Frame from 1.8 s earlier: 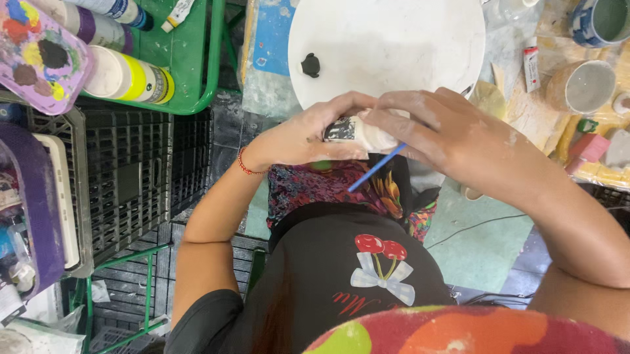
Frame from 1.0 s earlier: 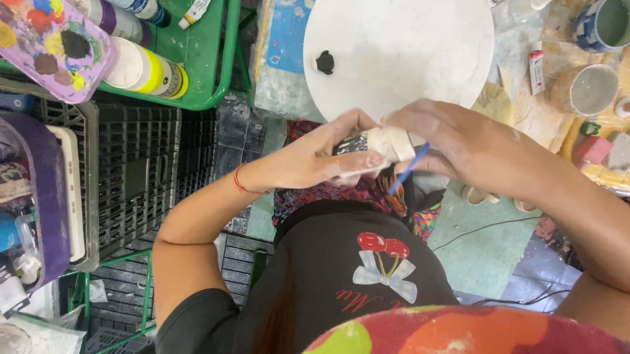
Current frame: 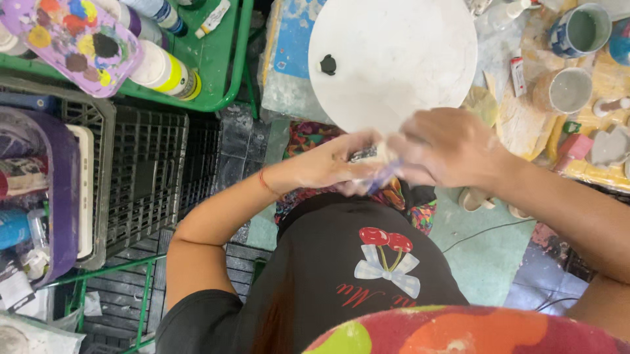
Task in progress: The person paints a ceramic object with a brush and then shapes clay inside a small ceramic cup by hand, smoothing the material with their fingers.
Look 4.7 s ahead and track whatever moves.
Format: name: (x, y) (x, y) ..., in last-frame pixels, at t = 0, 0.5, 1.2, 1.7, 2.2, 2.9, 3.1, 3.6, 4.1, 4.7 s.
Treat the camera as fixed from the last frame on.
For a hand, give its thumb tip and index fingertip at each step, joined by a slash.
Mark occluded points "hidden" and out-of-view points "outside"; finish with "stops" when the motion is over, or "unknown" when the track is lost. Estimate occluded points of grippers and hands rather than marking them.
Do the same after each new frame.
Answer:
small white paint bottle with dark label: (372, 162) (372, 158) (365, 163) (378, 121) (301, 69) outside outside outside stops
blue paintbrush: (384, 177) (380, 177) (375, 178) (410, 114) (498, 145) (471, 107) (471, 104) (452, 107) (420, 138) (422, 158)
small black ceramic figurine: (328, 65) (328, 65) (328, 65) (328, 65) (328, 65) (328, 65) (328, 65) (328, 65) (308, 82) (315, 104)
left hand: (377, 168)/(385, 155) (381, 181)/(379, 153) (380, 176)/(397, 148) (389, 135)/(372, 96) (281, 79)/(264, 56) outside outside (319, 68)/(286, 25) (321, 91)/(279, 51) (323, 117)/(289, 82)
right hand: (393, 169)/(394, 141) (386, 152)/(382, 138) (379, 157)/(386, 144) (402, 138)/(424, 94) (525, 147)/(491, 109) (495, 89)/(472, 76) (496, 89)/(474, 77) (450, 86)/(450, 87) (418, 113)/(423, 113) (416, 137)/(423, 136)

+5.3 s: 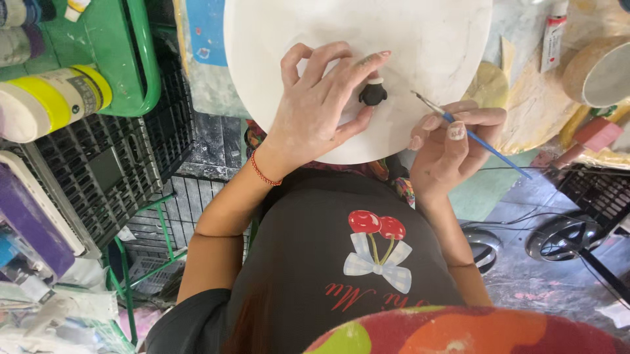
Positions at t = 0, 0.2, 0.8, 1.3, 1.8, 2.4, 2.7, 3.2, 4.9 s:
blue paintbrush: (471, 134) (482, 135) (526, 133) (518, 70) (538, 15) stops
small black ceramic figurine: (372, 93) (377, 94) (393, 52) stops
left hand: (363, 107)/(377, 56) (364, 110)/(376, 56) (381, 122)/(389, 49) (405, 93)/(434, 34) (468, 35)/outside outside outside outside (492, 82)/(528, 54)
right hand: (461, 123)/(460, 123) (469, 121)/(470, 124) (520, 126)/(511, 138) (485, 89)/(499, 105) (557, 58)/(586, 56) outside (602, 52)/(604, 47) (517, 58)/(528, 52) outside

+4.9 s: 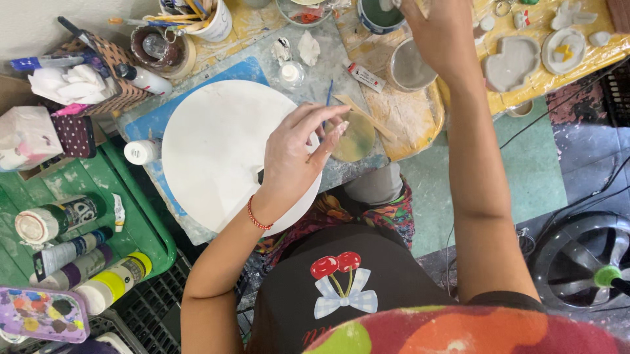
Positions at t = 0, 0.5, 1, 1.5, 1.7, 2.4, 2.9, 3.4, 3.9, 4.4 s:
small beige ceramic cup: (411, 66) (411, 66) (411, 66) (411, 66) (411, 66) (410, 59) (386, 91) (336, 122) (330, 121) (329, 119)
clear spray bottle: (290, 75) (290, 75) (290, 75) (290, 75) (290, 75) (463, 113) (441, 126) (382, 149) (386, 151) (386, 153)
small lump of grey clay: hidden (390, 96) (430, 50) (419, 55) (414, 57) hidden hidden (346, 131) stops
left hand: (344, 131)/(346, 107) (379, 125)/(369, 93) (358, 127)/(354, 94) (286, 146)/(271, 121) (300, 152)/(289, 128) (411, 102)/(401, 42) (382, 136)/(384, 68) (360, 164)/(337, 105) (360, 171)/(332, 101) (359, 170)/(335, 105)
right hand: (404, 6)/outside (401, 93)/(405, 92) (430, 55)/(439, 50) (413, 66)/(411, 44) (308, 97)/(319, 46) (452, 117)/(493, 90) (418, 145)/(457, 116) (373, 163)/(369, 132) (380, 163)/(369, 129) (383, 170)/(366, 135)

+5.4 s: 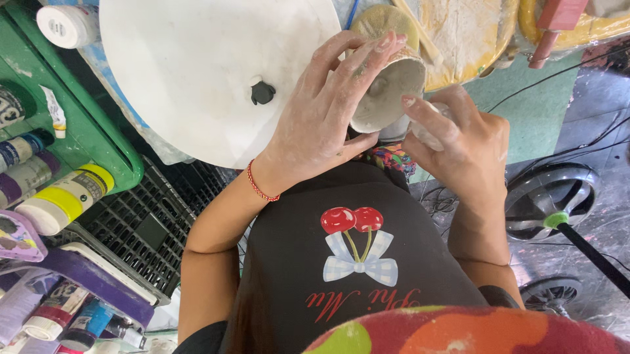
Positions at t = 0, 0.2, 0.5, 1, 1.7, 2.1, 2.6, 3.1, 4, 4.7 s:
small beige ceramic cup: (386, 90) (384, 90) (383, 90) (382, 90) (378, 103) (261, 103) (217, 108) (215, 96) (159, 117) (159, 117)
clear spray bottle: (430, 125) (432, 121) (434, 120) (433, 117) (442, 126) (393, 5) (274, 27) stops
small lump of grey clay: (376, 88) (375, 88) (373, 90) (372, 95) (376, 109) (266, 102) hidden hidden (210, 113) (204, 111)
left hand: (369, 131)/(378, 53) (368, 131)/(376, 51) (372, 134)/(376, 46) (373, 136)/(374, 44) (375, 147)/(369, 44) (308, 131)/(209, 74) (291, 121)/(185, 109) (288, 121)/(202, 102) (214, 124)/(196, 114) (211, 127)/(186, 111)
right hand: (408, 126)/(407, 100) (414, 124)/(408, 92) (412, 121)/(406, 91) (402, 116)/(410, 85) (422, 123)/(423, 92) (375, 46)/outside (307, 85)/(305, 79) (257, 105)/(262, 96) (249, 103)/(244, 95) (247, 98)/(241, 92)

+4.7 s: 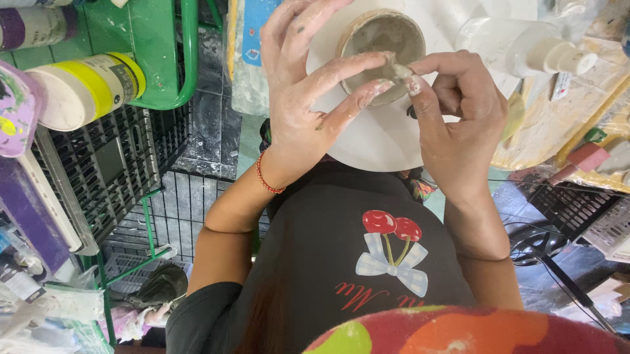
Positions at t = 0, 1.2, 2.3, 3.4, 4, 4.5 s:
left hand: (381, 88)/(381, 59) (383, 92)/(388, 69) (388, 96)/(386, 69) (382, 92)/(385, 77) (382, 93)/(381, 67) (384, 97)/(384, 76)
right hand: (414, 79)/(422, 72) (421, 76)/(434, 66) (406, 83)/(419, 78) (407, 75)/(427, 64) (404, 85)/(421, 80) (408, 89)/(424, 82)

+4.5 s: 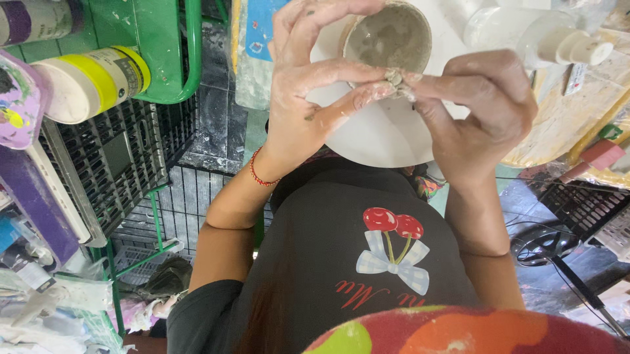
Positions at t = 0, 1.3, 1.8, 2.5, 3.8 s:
small lump of grey clay: (396, 79) (394, 81) (400, 75) (396, 85) (399, 96)
left hand: (383, 94)/(382, 72) (382, 96)/(385, 77) (384, 88)/(393, 71) (388, 93)/(395, 75) (388, 110)/(397, 96)
right hand: (407, 86)/(423, 78) (397, 85)/(412, 76) (415, 71)/(416, 70) (386, 106)/(414, 88) (384, 104)/(416, 99)

